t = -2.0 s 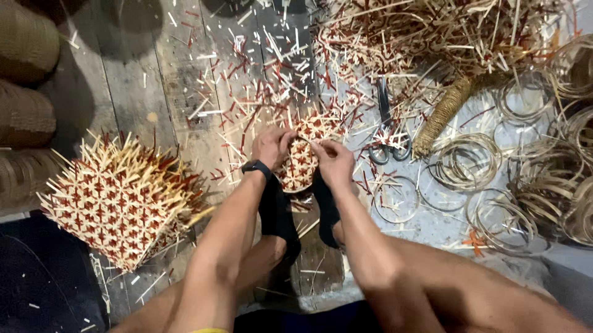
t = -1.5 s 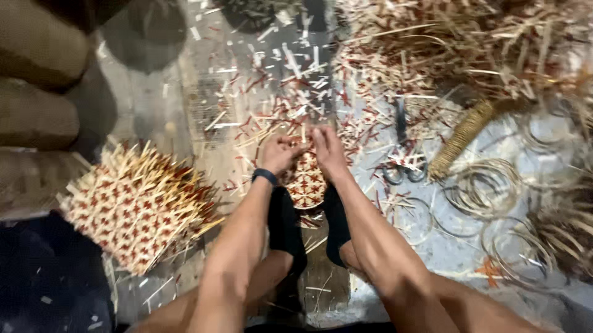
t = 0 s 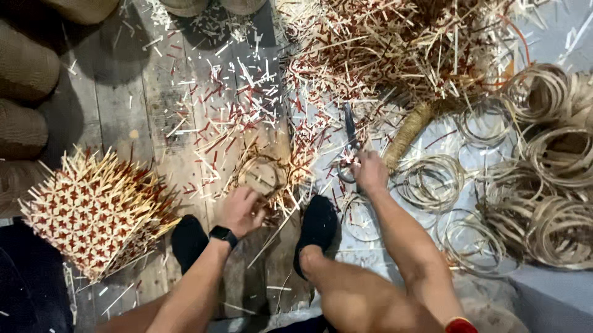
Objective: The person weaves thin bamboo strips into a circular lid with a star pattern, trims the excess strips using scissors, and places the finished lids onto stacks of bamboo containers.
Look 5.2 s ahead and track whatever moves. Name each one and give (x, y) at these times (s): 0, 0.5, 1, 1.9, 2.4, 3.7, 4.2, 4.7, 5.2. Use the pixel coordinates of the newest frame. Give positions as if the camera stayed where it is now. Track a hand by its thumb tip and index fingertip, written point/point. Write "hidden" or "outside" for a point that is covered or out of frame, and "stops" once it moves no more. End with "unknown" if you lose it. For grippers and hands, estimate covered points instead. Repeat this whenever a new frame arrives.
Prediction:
large metal scissors: (353, 148) (356, 145) (361, 180) (319, 167) (328, 172) (322, 165) (324, 164) (326, 166) (335, 165)
round wooden mold: (261, 177) (264, 161) (269, 162) (277, 163) stops
round star-pattern woven lid: (265, 178) (268, 162) (271, 163) (278, 161) (280, 165) (282, 173) (281, 170) stops
thin bamboo ring: (261, 177) (267, 170) (271, 169) (280, 170) stops
left hand: (260, 206)/(259, 195) (280, 177)/(260, 152) (286, 177)/(264, 153) (293, 176)/(269, 156) (293, 179)/(273, 154) (283, 190)/(284, 160) (291, 193)/(285, 162) (293, 185)/(276, 159) (289, 190)/(287, 166)
right hand: (352, 165)/(359, 154) (354, 166)/(373, 152) (355, 196)/(365, 195) (332, 172)/(341, 167) (329, 170)/(344, 165) (342, 168)/(346, 162) (337, 167)/(348, 159) (336, 169)/(350, 165) (338, 171)/(355, 161)

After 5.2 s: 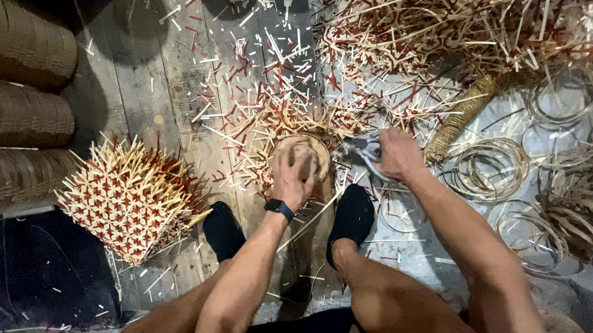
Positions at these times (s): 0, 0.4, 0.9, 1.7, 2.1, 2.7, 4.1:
large metal scissors: (363, 148) (377, 139) (392, 126) stops
round wooden mold: (304, 159) (305, 161) (310, 168) (310, 168) (310, 168) (298, 170) (305, 162)
round star-pattern woven lid: (304, 160) (305, 162) (311, 169) (311, 169) (311, 169) (297, 173) (298, 159)
left hand: (313, 180)/(311, 154) (316, 176)/(306, 150) (262, 147)/(263, 144) (306, 144)/(302, 140) (305, 142)/(301, 140) (282, 167)/(279, 166) (291, 152)/(292, 145)
right hand: (368, 158)/(388, 147) (368, 146)/(387, 139) (367, 161)/(379, 152) (331, 158)/(332, 156) (330, 158)/(333, 156) (330, 170)/(330, 172) (300, 177)/(318, 152)

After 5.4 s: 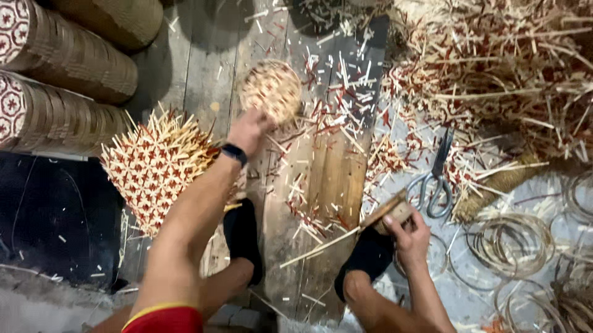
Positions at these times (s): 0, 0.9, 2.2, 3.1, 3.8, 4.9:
round wooden mold: (389, 212) (324, 182) (331, 176) (331, 176) (331, 176) hidden
round star-pattern woven lid: (271, 93) (256, 69) stops
star-pattern woven bamboo sheet: (158, 174) (158, 174) (171, 157) (171, 156) (105, 111) (340, 186)
left hand: (263, 129)/(271, 123) (307, 183)/(302, 170) (182, 168)/(159, 164) (174, 169)/(160, 187) (101, 157)/(107, 143) (307, 188)/(295, 177)
right hand: (389, 219)/(399, 205) (345, 191)/(347, 178) (362, 198)/(354, 199) (357, 202)/(352, 203) (362, 200)/(355, 202) (390, 202)/(397, 195)

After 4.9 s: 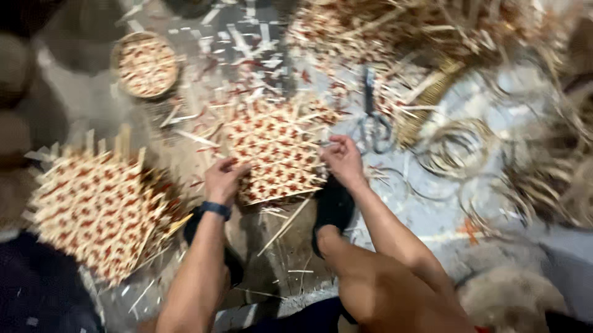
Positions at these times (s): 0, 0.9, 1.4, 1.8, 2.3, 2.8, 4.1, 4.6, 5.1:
thin bamboo ring: (385, 191) (384, 195) (330, 201) (299, 155) (305, 179) (280, 162) (274, 154) stops
left hand: (248, 166)/(234, 161) (301, 137)/(296, 131) (287, 138)/(306, 175) (250, 137)/(268, 138) (278, 141)/(282, 156) (237, 134)/(245, 148) (246, 154)/(240, 153) (243, 154)/(240, 153) (252, 138)/(248, 134)
right hand: (327, 151)/(332, 143) (396, 161)/(397, 157) (309, 171)/(319, 167) (344, 132)/(328, 140) (335, 144)/(328, 163) (308, 145)/(312, 147) (296, 143)/(300, 139) (295, 145)/(300, 141) (276, 166)/(282, 181)

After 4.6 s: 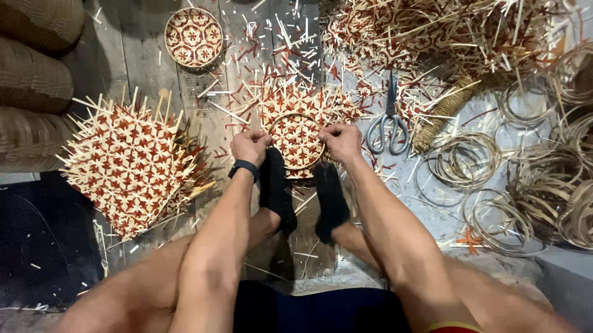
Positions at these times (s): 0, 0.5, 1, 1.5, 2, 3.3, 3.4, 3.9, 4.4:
large metal scissors: (389, 117) (389, 117) (389, 117) (389, 117) (389, 117) (389, 117) (396, 121) (387, 158) (354, 157)
round wooden mold: hidden hidden hidden hidden hidden (308, 146) (310, 148) (297, 134) (309, 141)
star-pattern woven bamboo sheet: (296, 132) (296, 132) (310, 139) (307, 147) (302, 149) (310, 149) (312, 147) (300, 134) (307, 140)
thin bamboo ring: (296, 142) (299, 143) (307, 147) (306, 151) (302, 151) hidden hidden hidden hidden
left hand: (266, 138)/(263, 137) (281, 123)/(277, 118) (303, 117)/(303, 114) (302, 117)/(298, 117) (278, 122)/(267, 119) (296, 175)/(303, 165) (304, 168)/(301, 148) (316, 148)/(301, 120) (324, 153)/(305, 131)
right hand: (320, 135)/(325, 132) (300, 153)/(303, 168) (298, 171)/(302, 185) (321, 128)/(328, 138) (284, 114)/(289, 110) (384, 144)/(401, 137) (381, 146)/(402, 133) (376, 175)/(386, 178) (349, 169)/(366, 169)

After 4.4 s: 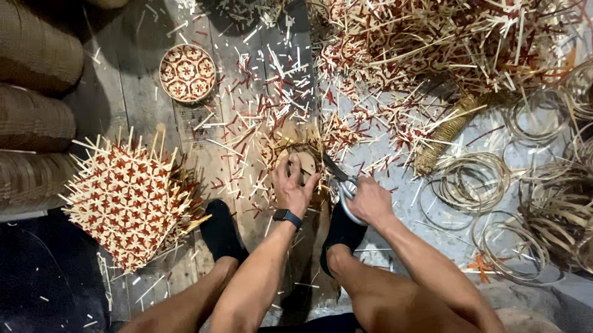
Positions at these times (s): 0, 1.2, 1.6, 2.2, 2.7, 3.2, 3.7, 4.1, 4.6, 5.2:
large metal scissors: (343, 181) (341, 163) stops
round wooden mold: (300, 165) (300, 169) (298, 170) (295, 169) (297, 170) (300, 170) (301, 170) (297, 173) (290, 172) (287, 173)
star-pattern woven bamboo sheet: (298, 164) (300, 169) (298, 166) (301, 169) (300, 171) (303, 173) (304, 174) (299, 176) (290, 172) (287, 173)
left hand: (316, 176)/(296, 156) (317, 175)/(297, 157) (318, 180)/(296, 158) (311, 187)/(305, 157) (308, 188)/(302, 157) (308, 193)/(304, 162) (304, 194)/(304, 161) (294, 199)/(303, 167) (299, 194)/(298, 173) (303, 183)/(281, 159)
right hand: (342, 191)/(361, 190) (352, 173)/(368, 157) (354, 171)/(366, 159) (358, 168)/(365, 158) (357, 168)/(366, 160) (360, 163)/(365, 152) (361, 167)/(371, 161) (350, 174)/(370, 157) (358, 174)/(366, 163) (355, 168)/(365, 159)

